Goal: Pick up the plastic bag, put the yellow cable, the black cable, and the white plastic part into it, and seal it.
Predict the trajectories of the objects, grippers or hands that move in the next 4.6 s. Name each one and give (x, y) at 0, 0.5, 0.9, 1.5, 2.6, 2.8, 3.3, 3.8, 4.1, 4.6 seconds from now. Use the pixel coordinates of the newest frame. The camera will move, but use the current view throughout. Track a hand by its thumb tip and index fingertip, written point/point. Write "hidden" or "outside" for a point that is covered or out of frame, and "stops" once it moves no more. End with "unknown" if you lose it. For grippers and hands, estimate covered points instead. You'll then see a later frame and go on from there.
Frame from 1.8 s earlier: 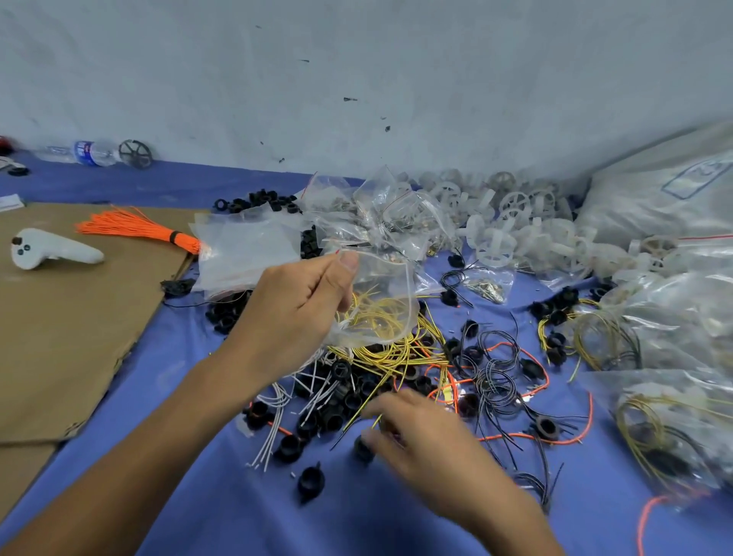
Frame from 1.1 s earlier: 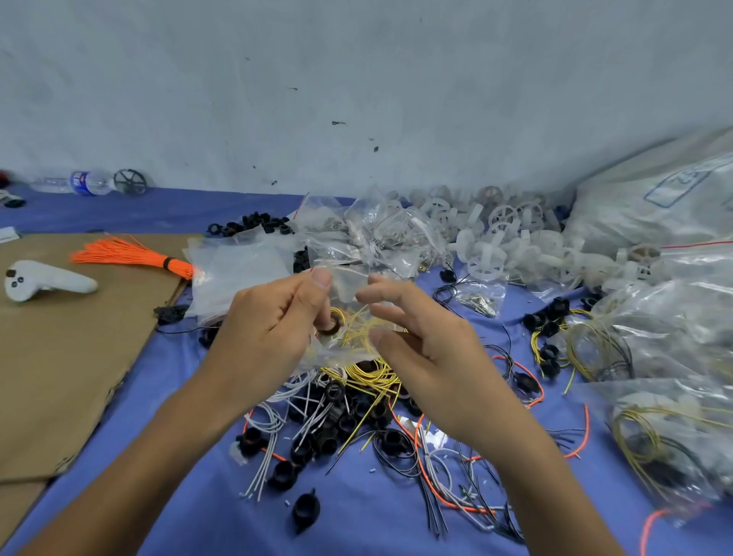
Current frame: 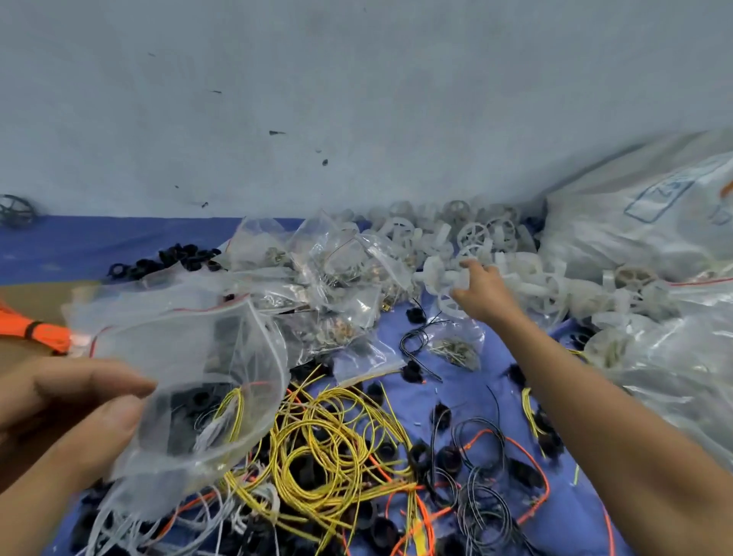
clear zip bag with red seal: (165, 437) (184, 450) (201, 461) outside (185, 528) (204, 525) (193, 526) (203, 527) (167, 535) (186, 536)
pair of white plastic spoked wheels: (453, 363) (429, 446) hidden (220, 471) outside outside outside outside outside outside
small bag of metal hardware: (455, 345) (455, 345) (455, 345) (455, 345) (455, 345) (455, 345) (469, 343) (417, 517) (216, 518) hidden

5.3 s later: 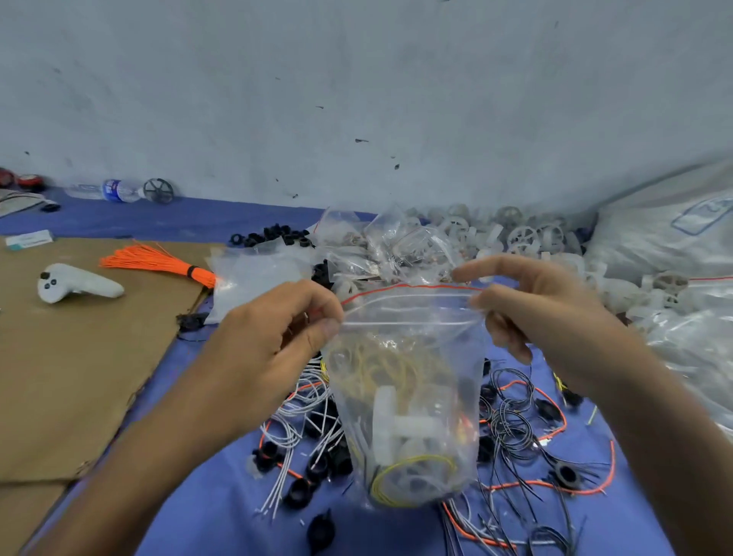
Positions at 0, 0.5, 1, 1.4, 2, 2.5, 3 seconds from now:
clear zip bag with red seal: (407, 395) (416, 399) (421, 424) (417, 423) (413, 424) (418, 431) (415, 424)
pair of white plastic spoked wheels: (407, 430) (411, 436) (415, 444) (414, 444) (408, 449) (413, 456) (400, 449)
left hand: (337, 324)/(340, 325) (351, 340)/(335, 323) (373, 359)/(350, 333) (361, 343)/(364, 342) (361, 345)/(360, 348) (379, 350)/(379, 352) (388, 328)/(385, 332)
right hand: (472, 300)/(452, 280) (464, 281)/(456, 263) (370, 350)/(370, 345) (371, 337)/(387, 336) (393, 334)/(401, 330) (434, 337)/(436, 336) (453, 333)/(460, 334)

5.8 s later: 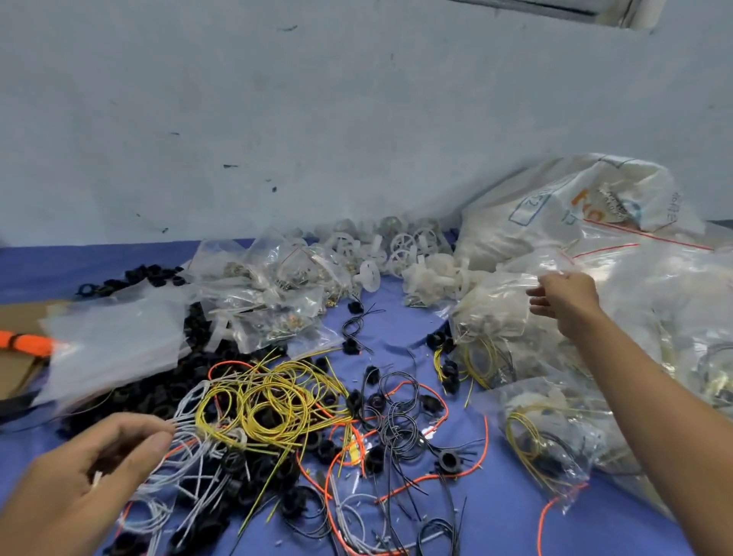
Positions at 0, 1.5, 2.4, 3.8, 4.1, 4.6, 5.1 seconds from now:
clear zip bag with red seal: (515, 304) (475, 305) stops
clear zip bag with red seal: (114, 338) (114, 338) (112, 359) (257, 374) (223, 378) (193, 371) (194, 390)
left hand: (151, 450)/(152, 428) (140, 367)/(137, 359) (169, 383)/(177, 363) (238, 432)/(271, 387) (164, 370)/(196, 333) (145, 367)/(171, 325) (157, 393)/(181, 348)
right hand: (541, 278)/(539, 282) (306, 426)/(311, 410) (319, 402)/(313, 395) (251, 463)/(237, 456) (259, 442)/(239, 435) (295, 405)/(290, 396) (288, 396)/(294, 381)

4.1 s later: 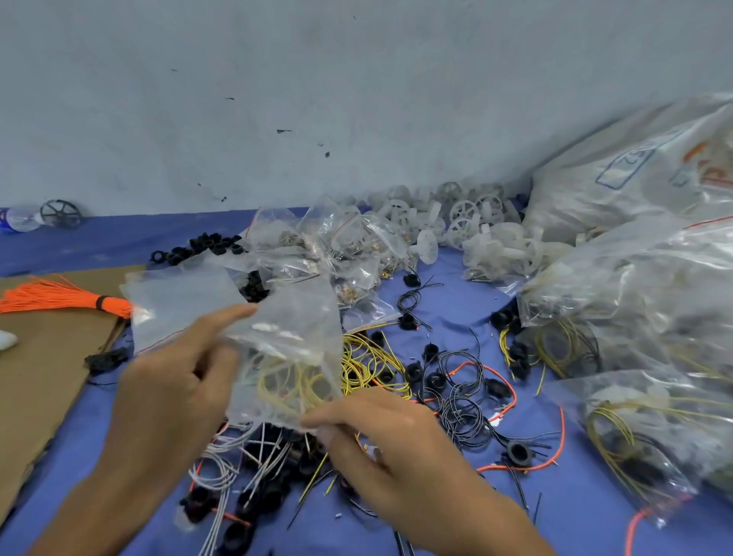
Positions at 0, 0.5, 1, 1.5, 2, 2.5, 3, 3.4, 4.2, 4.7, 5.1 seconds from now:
clear zip bag with red seal: (286, 355) (256, 343) (258, 362) (256, 366) (275, 366) (233, 378) (293, 390) (302, 395) (306, 395) (291, 383) (290, 401)
coiled yellow cable: hidden hidden (340, 363) (374, 354) (376, 364) (327, 428) (323, 409) (319, 393) (325, 393) (285, 387) (261, 393)
coiled black cable: hidden (461, 412) (461, 412) (461, 412) (461, 412) (461, 412) (461, 412) (461, 398) (461, 365) (366, 403) (306, 355)
left hand: (228, 342)/(257, 305) (210, 337)/(233, 295) (221, 362)/(243, 319) (233, 340)/(235, 321) (268, 344)/(269, 323) (313, 388)/(315, 365) (313, 416)/(339, 368) (284, 366)/(300, 345) (294, 371)/(310, 348) (325, 374)/(336, 339) (335, 419)/(361, 379)
right hand: (324, 424)/(302, 414) (354, 381)/(348, 371) (345, 370)/(351, 355) (412, 326)/(399, 328) (413, 367)/(399, 360) (336, 394)/(312, 394) unknown

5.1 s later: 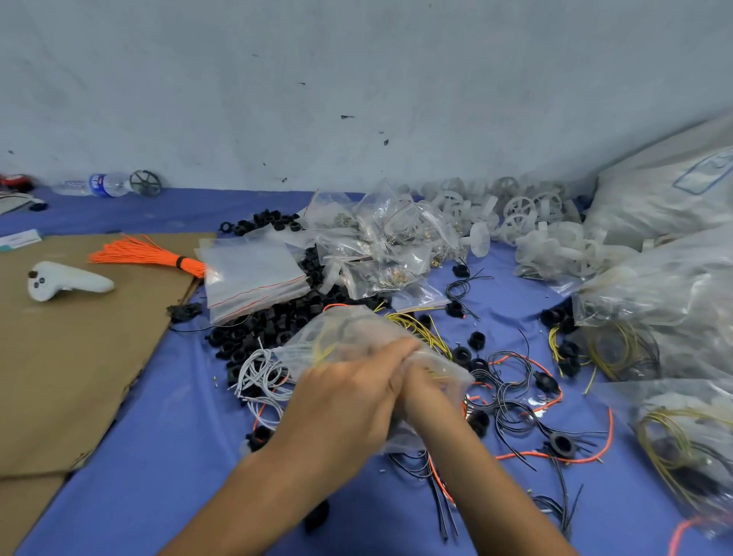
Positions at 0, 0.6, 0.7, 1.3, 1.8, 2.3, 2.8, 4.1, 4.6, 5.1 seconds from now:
clear zip bag with red seal: (361, 353) (314, 236) (310, 226) (310, 241) (335, 332) (331, 335) (351, 349) hidden hidden hidden
coiled yellow cable: (334, 344) (313, 283) (302, 269) (300, 284) (324, 334) (343, 341) (362, 350) hidden hidden hidden
coiled black cable: (372, 318) (302, 256) (293, 246) (307, 248) hidden hidden hidden hidden hidden hidden
coiled white cable: hidden (288, 371) (288, 371) (391, 308) (389, 384) (379, 371) (367, 355) hidden hidden hidden
white plastic spoked wheel: hidden hidden hidden hidden hidden hidden hidden (542, 244) (529, 251) (512, 261)
white plastic spoked wheel: hidden hidden hidden hidden hidden hidden hidden (567, 238) (563, 250) (556, 268)
left hand: (399, 374)/(422, 345) (263, 159)/(283, 164) (258, 151)/(276, 154) (264, 177)/(281, 175) (386, 380)/(406, 330) (346, 321)/(363, 299) (339, 313)/(354, 294) unknown
right hand: (419, 420)/(398, 419) (312, 316)/(299, 310) (297, 365)/(293, 364) (418, 306)/(404, 310) (379, 365)/(368, 373) (344, 358)/(342, 354) (480, 337)/(466, 335) unknown

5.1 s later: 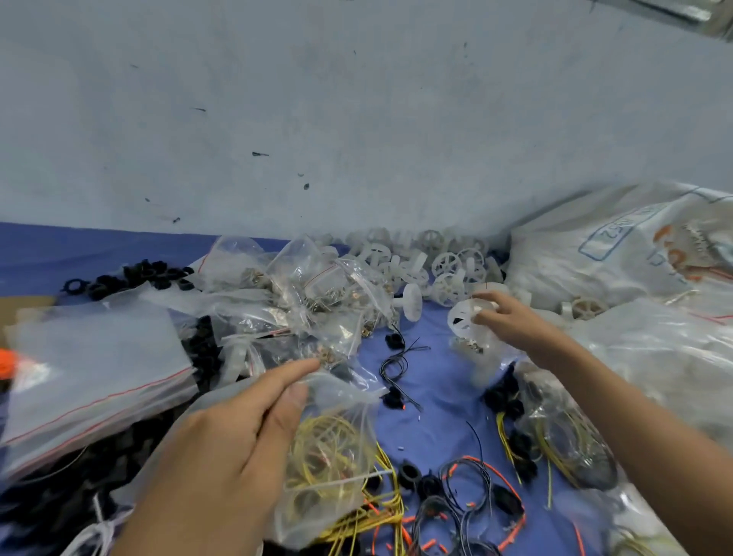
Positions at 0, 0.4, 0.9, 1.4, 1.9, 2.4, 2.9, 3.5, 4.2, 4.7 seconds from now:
clear zip bag with red seal: hidden (296, 472) (265, 465) (268, 469) (267, 460) (280, 450) (281, 454) (270, 453) (262, 440) (265, 444)
coiled yellow cable: hidden (310, 495) (264, 488) (269, 485) (272, 483) (275, 481) (273, 477) (269, 483) (251, 476) (265, 477)
white plastic spoked wheel: (466, 355) (455, 389) (303, 444) (243, 501) (226, 524) (236, 520) (235, 518) (224, 517) (209, 515) (213, 513)
white plastic spoked wheel: (518, 366) (531, 419) (390, 452) (335, 442) (321, 485) (355, 535) (426, 520) (284, 444) (251, 491) (251, 483)
white plastic spoked wheel: hidden (414, 407) hidden hidden hidden (432, 415) stops
small bag of metal hardware: hidden hidden hidden hidden hidden hidden hidden hidden (340, 344) (393, 289)

